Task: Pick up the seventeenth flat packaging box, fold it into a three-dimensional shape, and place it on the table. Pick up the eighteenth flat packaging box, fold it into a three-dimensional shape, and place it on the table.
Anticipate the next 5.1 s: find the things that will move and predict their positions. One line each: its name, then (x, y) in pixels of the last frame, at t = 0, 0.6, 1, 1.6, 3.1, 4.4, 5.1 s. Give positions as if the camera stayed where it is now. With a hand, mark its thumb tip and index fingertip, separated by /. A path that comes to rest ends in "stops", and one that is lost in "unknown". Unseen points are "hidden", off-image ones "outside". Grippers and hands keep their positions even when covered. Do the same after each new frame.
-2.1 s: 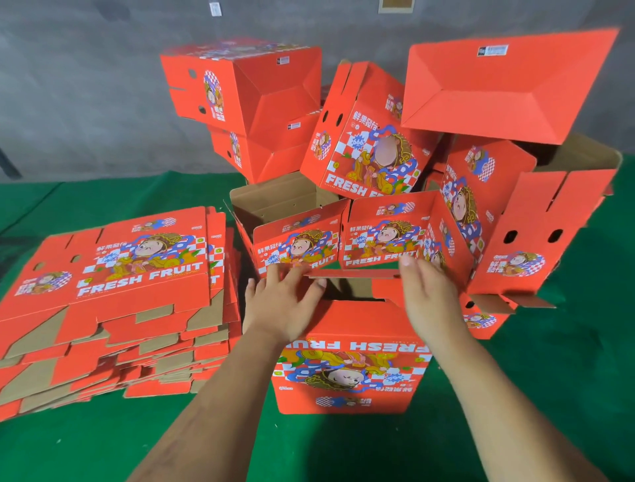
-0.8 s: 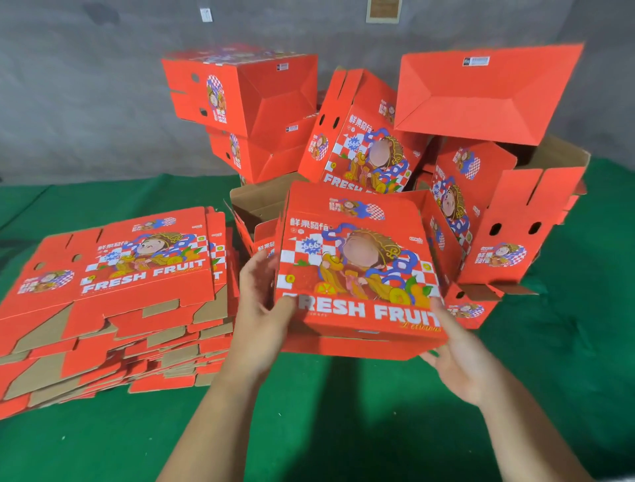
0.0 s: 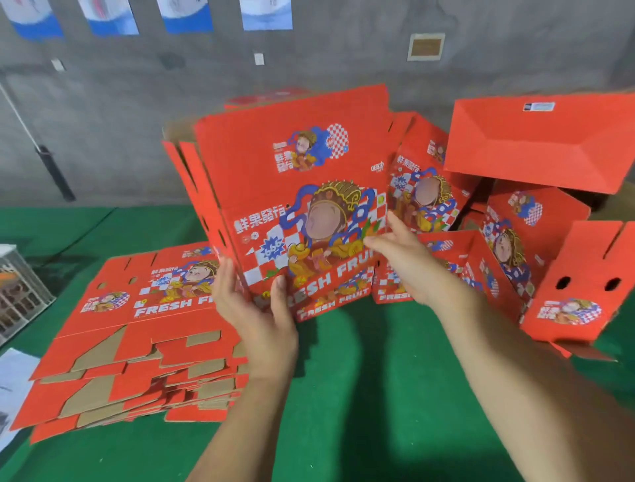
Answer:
red Fresh Fruit cardboard box: (293, 204) (333, 187) (304, 217) (357, 291) (384, 249) (381, 276) (381, 276)
red Fresh Fruit cardboard box: (149, 303) (149, 303) (149, 303) (149, 303) (149, 303) (193, 312) (278, 324)
left hand: (276, 282)/(233, 260) (293, 243)/(281, 212) (279, 297)/(283, 291) (269, 342)/(248, 299) (361, 306)/(358, 290) (265, 408)/(278, 390) (191, 365)/(209, 370)
right hand: (364, 243)/(374, 214) (323, 266)/(321, 251) (291, 306)/(280, 298) (313, 310)/(329, 323) (373, 309)/(374, 302) (260, 347)/(259, 350) (355, 341)/(353, 330)

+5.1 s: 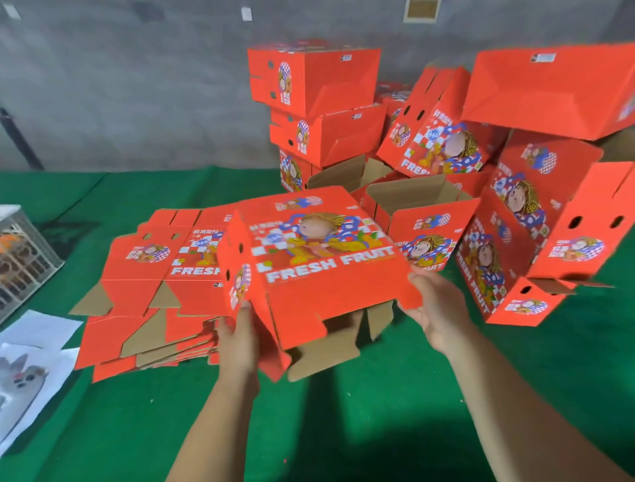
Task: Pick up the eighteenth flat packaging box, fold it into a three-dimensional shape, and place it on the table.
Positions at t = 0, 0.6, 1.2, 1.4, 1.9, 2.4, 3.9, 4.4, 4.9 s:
red Fresh Fruit cardboard box: (313, 273) (326, 273) (357, 278) (373, 284) (411, 268) (386, 263) (402, 269) (385, 295) (377, 291)
left hand: (255, 301)/(267, 308) (346, 295)/(333, 292) (342, 276)/(322, 271) (327, 254)/(301, 246) (465, 313)/(433, 248) (408, 227)/(376, 211) (450, 280)/(401, 246) (337, 217)/(355, 221) (357, 250)/(355, 240)
right hand: (401, 278)/(398, 268) (359, 266)/(377, 269) (423, 314)/(419, 269) (449, 306)/(443, 267) (480, 226)/(485, 229) (448, 208)/(441, 204) (432, 264)/(475, 203) (456, 267)/(475, 208) (462, 277)/(453, 239)

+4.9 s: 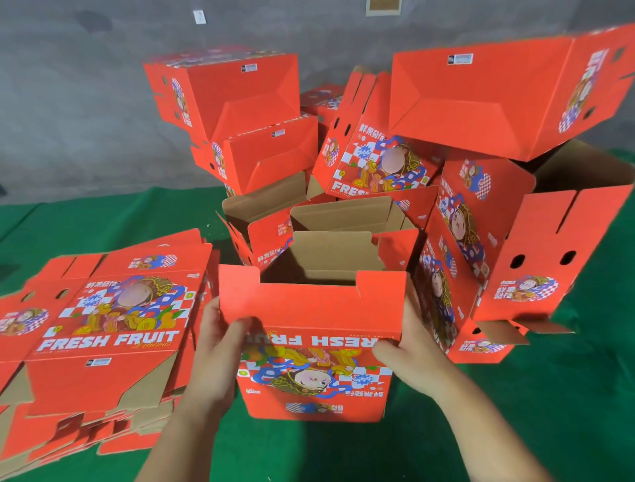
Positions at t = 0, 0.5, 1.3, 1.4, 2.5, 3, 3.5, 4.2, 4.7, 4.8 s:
red Fresh Fruit cardboard box: (316, 333) (324, 335) (324, 331) (326, 332) (328, 335) (322, 355) (312, 313) (302, 169) (327, 146) (329, 146)
left hand: (246, 317)/(245, 303) (249, 314)/(257, 304) (250, 319)/(259, 286) (258, 318)/(264, 287) (283, 275)/(289, 281) (273, 286)/(249, 288) (198, 272)/(207, 260) (221, 224)/(203, 179) (279, 207)/(287, 193) (279, 206)/(289, 197)
right hand: (376, 345)/(371, 290) (394, 302)/(386, 285) (392, 314)/(392, 267) (394, 316)/(386, 272) (369, 263)/(374, 272) (332, 302)/(351, 285) (370, 234)/(383, 208) (366, 186)/(387, 155) (353, 235)/(352, 219) (348, 231)/(347, 218)

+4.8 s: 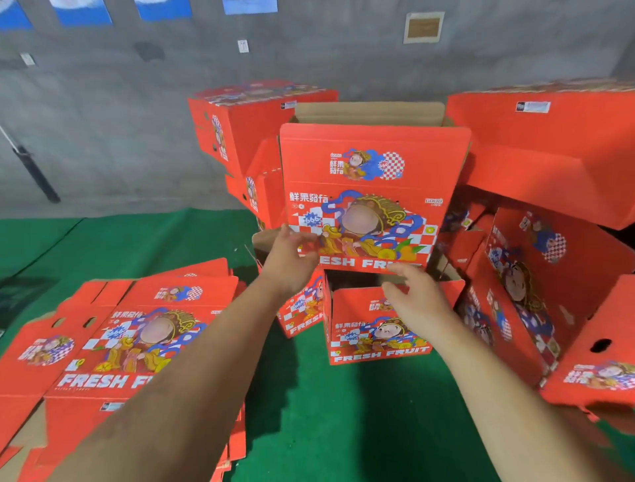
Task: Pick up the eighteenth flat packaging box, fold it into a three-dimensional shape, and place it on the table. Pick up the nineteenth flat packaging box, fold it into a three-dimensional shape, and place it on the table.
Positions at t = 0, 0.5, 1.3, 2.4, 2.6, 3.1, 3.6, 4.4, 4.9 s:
red Fresh Fruit cardboard box: (369, 191) (410, 228) (415, 255) (415, 222) (416, 226) (413, 231) stops
red Fresh Fruit cardboard box: (104, 353) (104, 353) (104, 353) (104, 353) (104, 353) (104, 353) (123, 364) (256, 321) (312, 396)
left hand: (311, 252)/(322, 242) (325, 286)/(315, 274) (367, 312)/(333, 261) (331, 245)/(329, 272) (348, 249)/(349, 265) (305, 324)/(312, 324) (193, 431)/(175, 389) (94, 389)/(89, 371) (154, 469)/(158, 439)
right hand: (385, 284)/(384, 267) (381, 305)/(372, 300) (405, 300)/(435, 289) (378, 231)/(420, 188) (377, 276)/(403, 216) (309, 345)/(313, 302) (199, 407)/(195, 407) (327, 391)/(327, 361) (403, 469)/(419, 416)

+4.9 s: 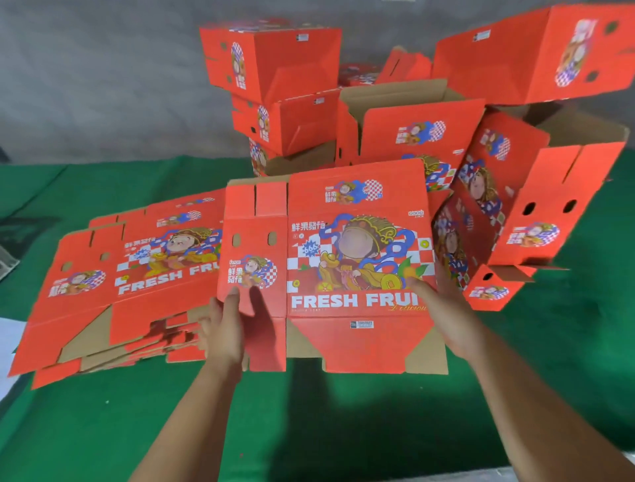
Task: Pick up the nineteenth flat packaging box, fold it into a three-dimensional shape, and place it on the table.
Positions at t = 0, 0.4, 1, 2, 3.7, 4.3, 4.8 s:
red Fresh Fruit cardboard box: (332, 268) (377, 331) (396, 377) (368, 318) (373, 296) (366, 288) (364, 289)
left hand: (234, 294)/(219, 297) (278, 350)/(272, 353) (299, 366)/(289, 407) (278, 293)/(306, 291) unknown
right hand: (407, 278)/(415, 252) (452, 326)/(464, 309) (482, 352)/(487, 358) (472, 273)/(436, 292) (471, 269)/(466, 254) (471, 262)/(477, 248) (472, 258)/(486, 252)

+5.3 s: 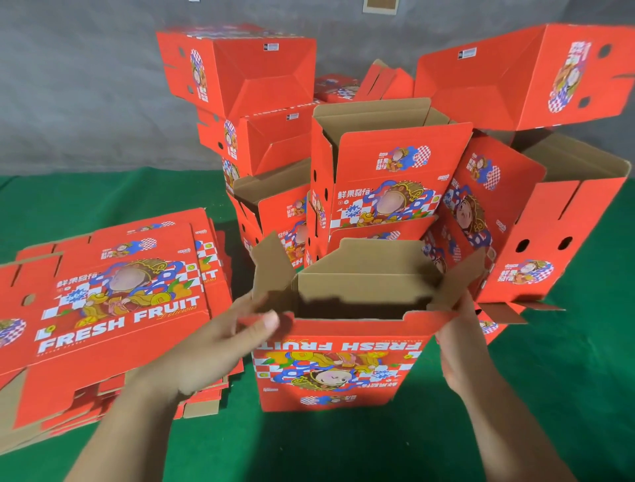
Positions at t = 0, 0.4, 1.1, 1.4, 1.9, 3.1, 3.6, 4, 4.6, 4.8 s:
red Fresh Fruit cardboard box: (342, 328) (352, 331) (340, 334) (341, 338) (339, 335) (349, 360) (355, 346) (357, 354) (367, 366) (367, 365)
right hand: (433, 293)/(437, 271) (446, 307)/(445, 272) (341, 318)/(354, 267) (371, 318)/(415, 262) (390, 324)/(396, 288) (371, 332)/(397, 299) (382, 337)/(406, 291) (373, 351)/(412, 261) (379, 308)/(372, 299) (373, 326)/(371, 297)

